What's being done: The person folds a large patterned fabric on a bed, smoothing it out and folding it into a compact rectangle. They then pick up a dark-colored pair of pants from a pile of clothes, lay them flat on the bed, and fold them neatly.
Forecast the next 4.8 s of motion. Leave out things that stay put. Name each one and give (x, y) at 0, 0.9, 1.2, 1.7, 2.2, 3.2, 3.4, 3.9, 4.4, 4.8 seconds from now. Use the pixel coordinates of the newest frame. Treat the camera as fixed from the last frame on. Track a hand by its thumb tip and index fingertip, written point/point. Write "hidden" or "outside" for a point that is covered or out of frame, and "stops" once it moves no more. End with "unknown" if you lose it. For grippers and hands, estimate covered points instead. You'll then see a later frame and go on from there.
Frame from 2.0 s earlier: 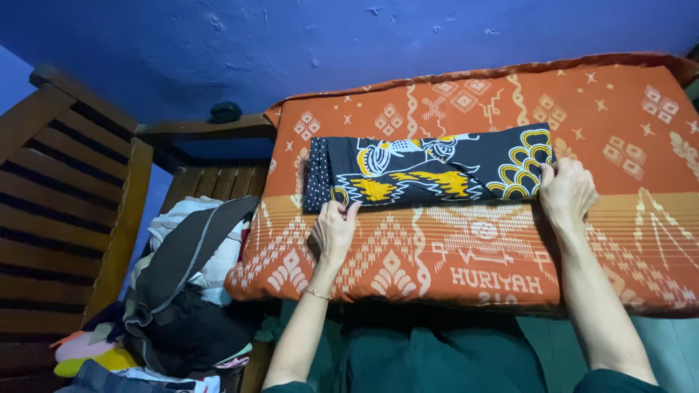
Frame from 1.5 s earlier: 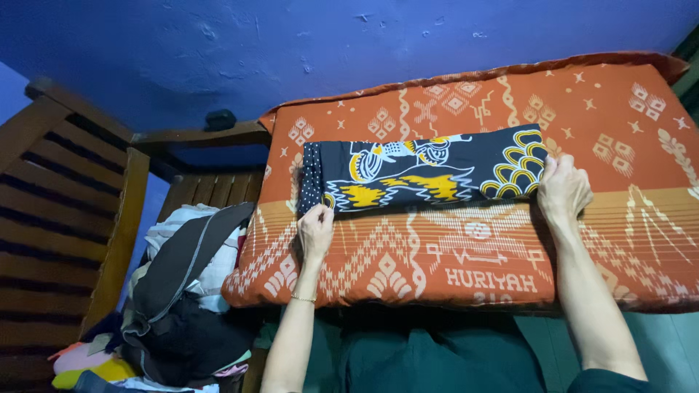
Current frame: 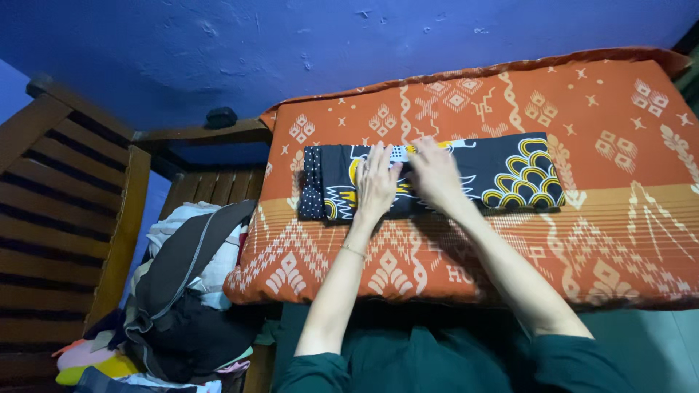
black patterned fabric with yellow and white motifs: (431, 178) (426, 180) (423, 179) (433, 156) (430, 188) (429, 196) (438, 189) (446, 181) (401, 183) (367, 192)
left hand: (398, 165)/(388, 147) (346, 180)/(334, 158) (340, 186)/(341, 171) (315, 177)/(327, 166) (331, 182)/(320, 194) (319, 170)/(312, 176) (341, 162)/(323, 149) (439, 216)/(437, 157) (414, 206)/(414, 175) (314, 177)/(327, 171)
right hand: (410, 176)/(411, 156) (506, 147)/(548, 134) (509, 151)/(518, 135) (561, 149)/(555, 142) (539, 158)/(532, 150) (480, 165)/(497, 136) (509, 154)/(555, 135) (553, 160)/(550, 144) (416, 142)/(419, 124) (337, 197)/(343, 192)

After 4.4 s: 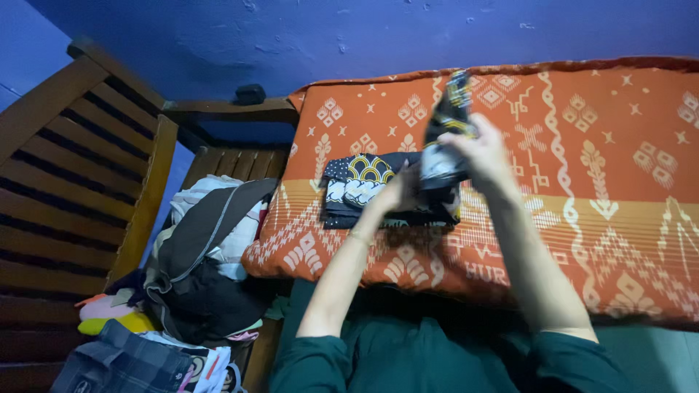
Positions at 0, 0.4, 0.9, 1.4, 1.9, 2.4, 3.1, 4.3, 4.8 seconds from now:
black patterned fabric with yellow and white motifs: (421, 180) (384, 185) (382, 188) (388, 192) (399, 188) (406, 199) (332, 273) outside outside
left hand: (428, 205)/(431, 174) (332, 165)/(345, 161) (384, 174)/(371, 150) (377, 172)/(356, 151) (372, 184)/(336, 166) (376, 205)/(352, 202) (296, 296)/(284, 273) outside outside
right hand: (445, 140)/(449, 122) (356, 187)/(362, 183) (378, 193)/(380, 159) (375, 189)/(389, 147) (411, 187)/(444, 145) (434, 187)/(460, 145) (375, 263)/(367, 220) (170, 382)/(145, 372) outside/(154, 379)

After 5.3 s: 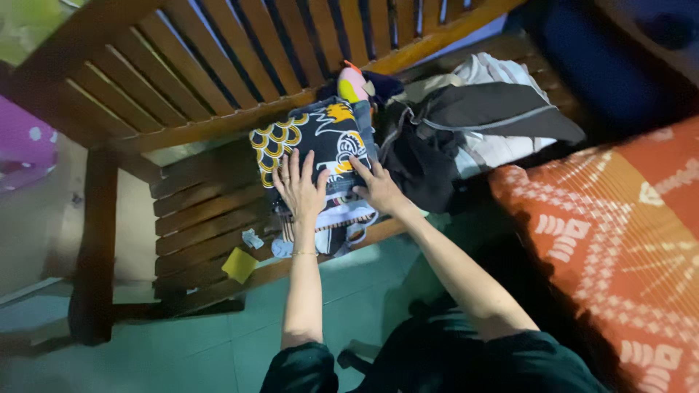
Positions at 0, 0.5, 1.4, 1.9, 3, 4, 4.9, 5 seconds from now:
black patterned fabric with yellow and white motifs: (309, 147) (337, 146) stops
dark gray pants with white seams and pockets: (470, 112) (470, 112) (470, 112) (485, 116) (534, 127) outside outside outside
left hand: (327, 171)/(311, 154) (352, 167)/(334, 152) (422, 164)/(413, 156) (432, 133)/(427, 116) (570, 155)/(576, 135) (560, 208)/(579, 190) outside outside
right hand: (356, 191)/(352, 158) (420, 176)/(441, 144) (468, 171)/(470, 162) (503, 176)/(503, 168) (513, 157)/(526, 149) outside outside outside

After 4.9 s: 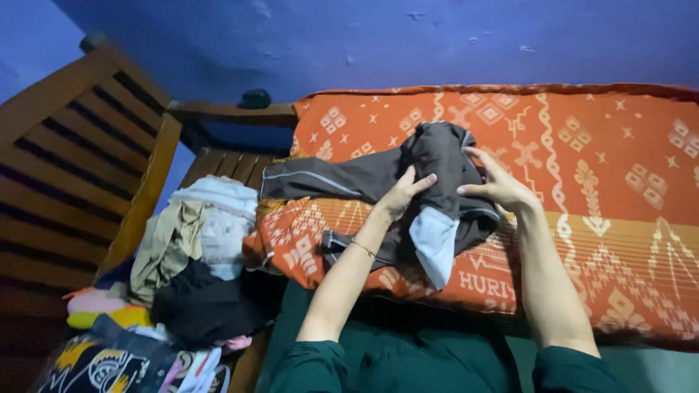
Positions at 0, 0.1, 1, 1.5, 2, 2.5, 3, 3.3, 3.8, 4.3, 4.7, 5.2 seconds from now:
dark gray pants with white seams and pockets: (431, 191) (439, 186) (458, 156) (477, 160) (475, 151) (480, 149) (473, 158) (480, 154) (490, 149) (487, 158) (492, 152) (493, 160)
left hand: (433, 178)/(430, 159) (436, 175)/(432, 158) (384, 153)/(392, 133) (431, 173)/(435, 141) (448, 162)/(435, 129) (411, 179)/(408, 122) (359, 157)/(361, 141) (438, 101)/(450, 84) (440, 139)/(438, 126) (456, 178)/(459, 133) (430, 153)/(427, 143) (403, 147)/(417, 145)
right hand: (462, 188)/(466, 148) (479, 183)/(483, 143) (572, 137)/(574, 128) (493, 159)/(500, 151) (482, 171)/(477, 148) (600, 147)/(598, 134) (573, 162)/(567, 143) (535, 172)/(530, 151) (523, 141)/(529, 150) (487, 156)/(478, 161) (487, 169)/(486, 160) (549, 141)/(557, 146)

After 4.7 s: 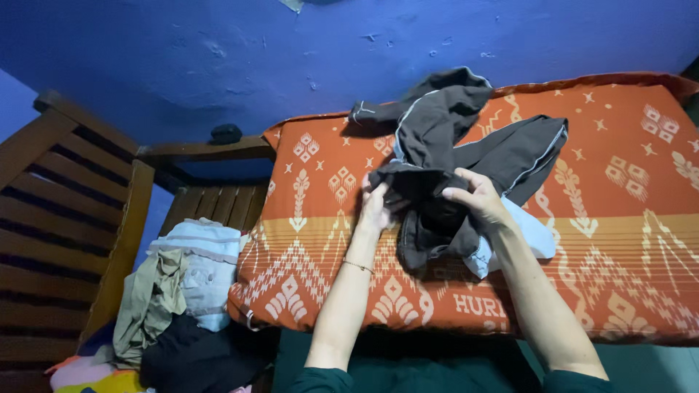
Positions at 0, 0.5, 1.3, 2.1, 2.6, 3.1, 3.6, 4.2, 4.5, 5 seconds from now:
dark gray pants with white seams and pockets: (453, 175) (456, 181) (447, 182) (446, 185) (447, 189) (445, 190) (448, 185) (442, 190) stops
left hand: (394, 182)/(391, 172) (367, 179)/(381, 176) (391, 178)/(394, 167) (367, 176)/(380, 166) (393, 188)/(404, 163) (385, 183)/(398, 171) (384, 181)/(386, 170) (422, 188)/(405, 177) (383, 179)/(385, 173) (393, 177)/(403, 177)
right hand: (448, 195)/(445, 186) (503, 159)/(512, 162) (427, 194)/(425, 152) (430, 203)/(418, 182) (461, 164)/(469, 142) (424, 199)/(437, 183) (488, 153)/(485, 151) (440, 171)/(440, 174) (440, 175)/(447, 186) (442, 163)/(456, 166)

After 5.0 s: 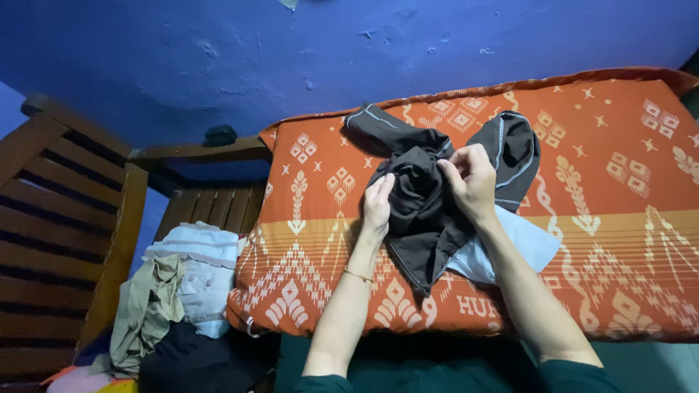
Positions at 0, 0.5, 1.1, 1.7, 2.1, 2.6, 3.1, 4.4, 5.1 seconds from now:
dark gray pants with white seams and pockets: (437, 191) (434, 191) (429, 193) (431, 193) (428, 193) (432, 198) (429, 195) (425, 179) (429, 172)
left hand: (390, 177)/(400, 176) (370, 170)/(370, 167) (370, 161)/(365, 161) (411, 188)/(392, 175) (352, 173)/(360, 165) (347, 170)/(361, 162) (356, 170)/(365, 168) (328, 123)/(327, 134) (417, 208)/(414, 169)
right hand: (440, 162)/(454, 165) (429, 187)/(430, 174) (445, 190)/(425, 174) (424, 182)/(431, 176) (430, 194)/(427, 179) (450, 165)/(455, 158) (410, 195)/(417, 193) (506, 165)/(498, 157) (499, 153)/(498, 157)

